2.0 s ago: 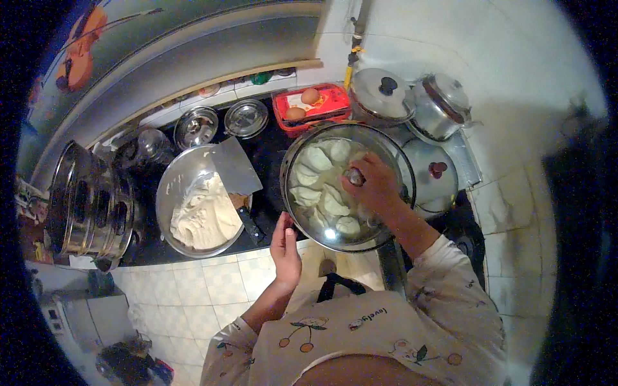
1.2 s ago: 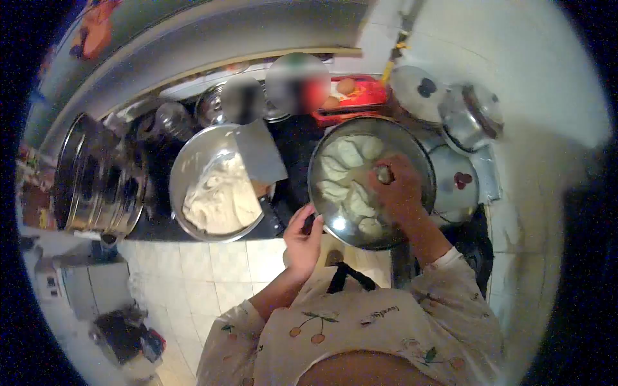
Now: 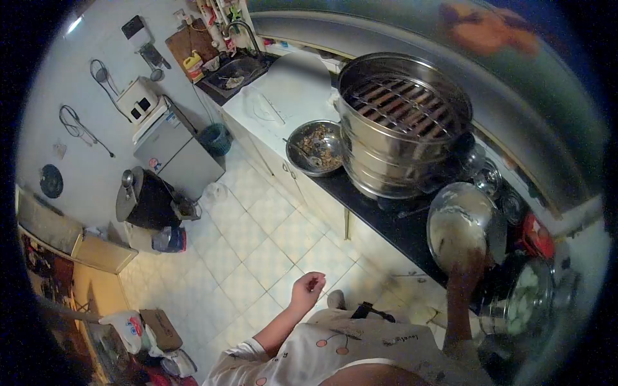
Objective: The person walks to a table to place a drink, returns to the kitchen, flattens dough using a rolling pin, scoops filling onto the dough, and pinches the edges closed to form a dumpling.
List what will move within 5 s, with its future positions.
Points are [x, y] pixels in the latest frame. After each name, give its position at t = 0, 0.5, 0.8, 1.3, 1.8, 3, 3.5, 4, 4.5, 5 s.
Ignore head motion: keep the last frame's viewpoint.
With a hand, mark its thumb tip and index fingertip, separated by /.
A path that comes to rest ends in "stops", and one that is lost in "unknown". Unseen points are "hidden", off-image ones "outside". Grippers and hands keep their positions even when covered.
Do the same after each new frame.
left hand: [325, 281]/[324, 277] [271, 240]/[269, 236] [219, 207]/[218, 204] [183, 170]/[182, 169] [152, 248]/[153, 255] [83, 285]/[84, 288] [92, 300]/[94, 303] [84, 309]/[86, 311] [81, 300]/[83, 303] [74, 309]/[76, 310]
right hand: [456, 264]/[473, 252] [320, 205]/[319, 198] [260, 160]/[259, 154] [206, 139]/[204, 135] [166, 198]/[164, 194] [98, 250]/[100, 248] [77, 265]/[78, 265] [76, 266]/[78, 265] [71, 265]/[72, 264] [69, 283]/[69, 282]

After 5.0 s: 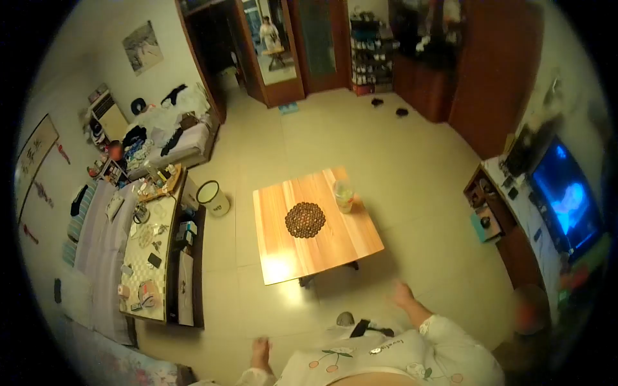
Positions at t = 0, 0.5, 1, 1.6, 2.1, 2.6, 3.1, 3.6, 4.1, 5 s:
plastic cup of lime drink: [343, 196] [345, 193] [346, 203] [327, 149] [315, 151] [330, 161] [327, 159] [316, 162] stops
left hand: [265, 340]/[266, 339] [282, 318]/[280, 321] [268, 297]/[262, 298] [251, 283]/[246, 282] [267, 297]/[262, 299] [274, 308]/[268, 307] [271, 299]/[266, 301] stops
right hand: [385, 297]/[394, 280] [345, 213]/[355, 198] [349, 202]/[344, 200] [319, 168]/[327, 151] [312, 164]/[316, 140] [327, 166]/[331, 143] [322, 166]/[325, 139] [311, 166]/[314, 140] [306, 163]/[309, 139] [309, 160]/[312, 136]

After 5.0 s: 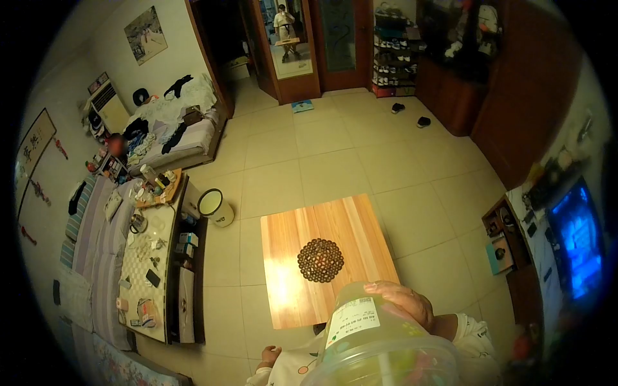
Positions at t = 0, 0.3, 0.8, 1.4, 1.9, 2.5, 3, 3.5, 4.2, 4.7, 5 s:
plastic cup of lime drink: [380, 341] [381, 342] [383, 344] [383, 339] [375, 269] [364, 258] [365, 254] [365, 254] [365, 254] [365, 254] hidden
left hand: [281, 348]/[274, 348] [281, 349]/[275, 348] [283, 349]/[275, 348] [283, 352]/[276, 352] [280, 357]/[275, 357] [275, 366]/[269, 363] unknown
right hand: [369, 324]/[383, 295] [366, 324]/[384, 297] [372, 326]/[386, 300] [371, 312]/[380, 284] [366, 268]/[371, 259] [353, 256]/[364, 245] unknown

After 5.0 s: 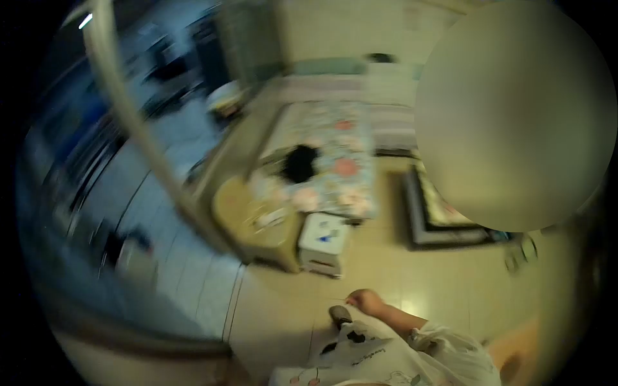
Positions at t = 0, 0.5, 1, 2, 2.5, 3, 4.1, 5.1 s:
left hand: [273, 362]/[270, 361] [238, 358]/[241, 362] [153, 276]/[155, 279] [119, 187]/[119, 190] [115, 193]/[115, 197] [104, 168]/[103, 169] [100, 169]/[99, 168] [101, 163]/[100, 164]
right hand: [347, 303]/[348, 301] [189, 248]/[190, 248] [160, 200]/[162, 199] [151, 158]/[152, 162] [125, 152]/[125, 151] [121, 148]/[121, 148] [108, 162]/[107, 161] [107, 161]/[107, 161]

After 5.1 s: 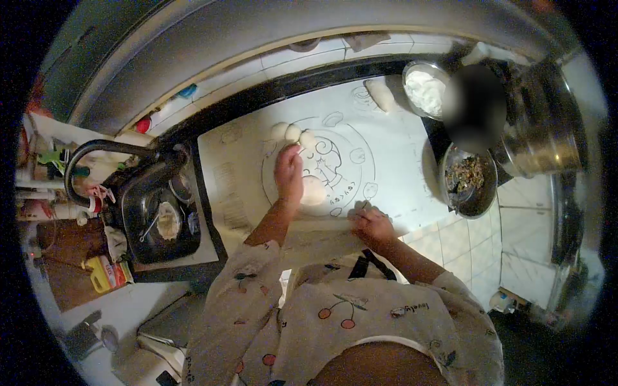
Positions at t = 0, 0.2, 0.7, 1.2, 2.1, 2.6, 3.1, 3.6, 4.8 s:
white rolling pin: [319, 223] [316, 219] [306, 211] [298, 182] [322, 222] [323, 220] [328, 220] [326, 219] [317, 228]
small piece of dough: [312, 191] [312, 191] [309, 192] [316, 178] [372, 118] [377, 121] [372, 120] [333, 181] [337, 188]
left hand: [302, 158]/[296, 146] [308, 203]/[296, 186] [308, 203]/[282, 183] [307, 152]/[286, 130] [318, 217]/[300, 192] [318, 221]/[301, 200] [319, 219]/[299, 197] [319, 216]/[299, 195] [315, 235]/[291, 215]
right hand: [357, 229]/[354, 214] [346, 222]/[341, 207] [315, 190]/[309, 181] [322, 178]/[313, 168] [379, 123]/[389, 114] [415, 96]/[425, 96] [369, 127]/[367, 111] [335, 189]/[333, 168] [342, 194]/[338, 177]

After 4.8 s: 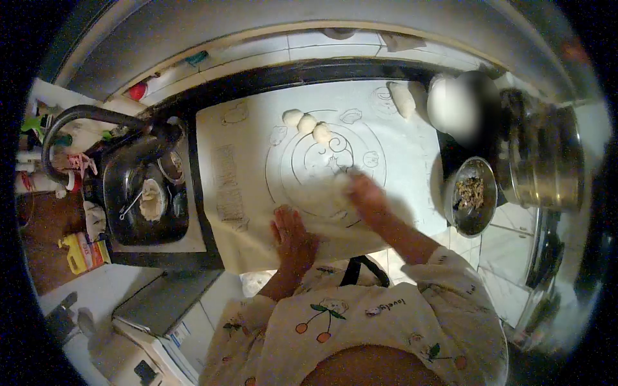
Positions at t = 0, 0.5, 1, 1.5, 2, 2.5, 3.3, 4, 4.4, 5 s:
white rolling pin: [321, 230] [298, 218] [298, 218] [307, 218] [312, 217] [320, 213] [325, 239] [309, 186] [301, 189] [298, 194]
small piece of dough: [340, 187] [335, 183] [333, 181] [332, 183] [328, 189] [327, 194] [324, 191] [332, 186] stops
left hand: [317, 236]/[294, 212] [243, 249]/[220, 248] [223, 270]/[217, 270] [271, 224]/[271, 228] [328, 206]/[317, 181] [333, 210]/[320, 184] [324, 241]/[306, 218] [336, 149]/[318, 123] [330, 158]/[313, 133] [323, 169]/[304, 141]
right hand: [350, 196]/[348, 178] [338, 195]/[340, 173] [337, 205]/[335, 186] [344, 184]/[346, 173] [339, 187]/[340, 173] [338, 196]/[340, 182] [338, 193]/[340, 181] [348, 180]/[341, 171] [344, 184]/[334, 170] [336, 186]/[336, 173]

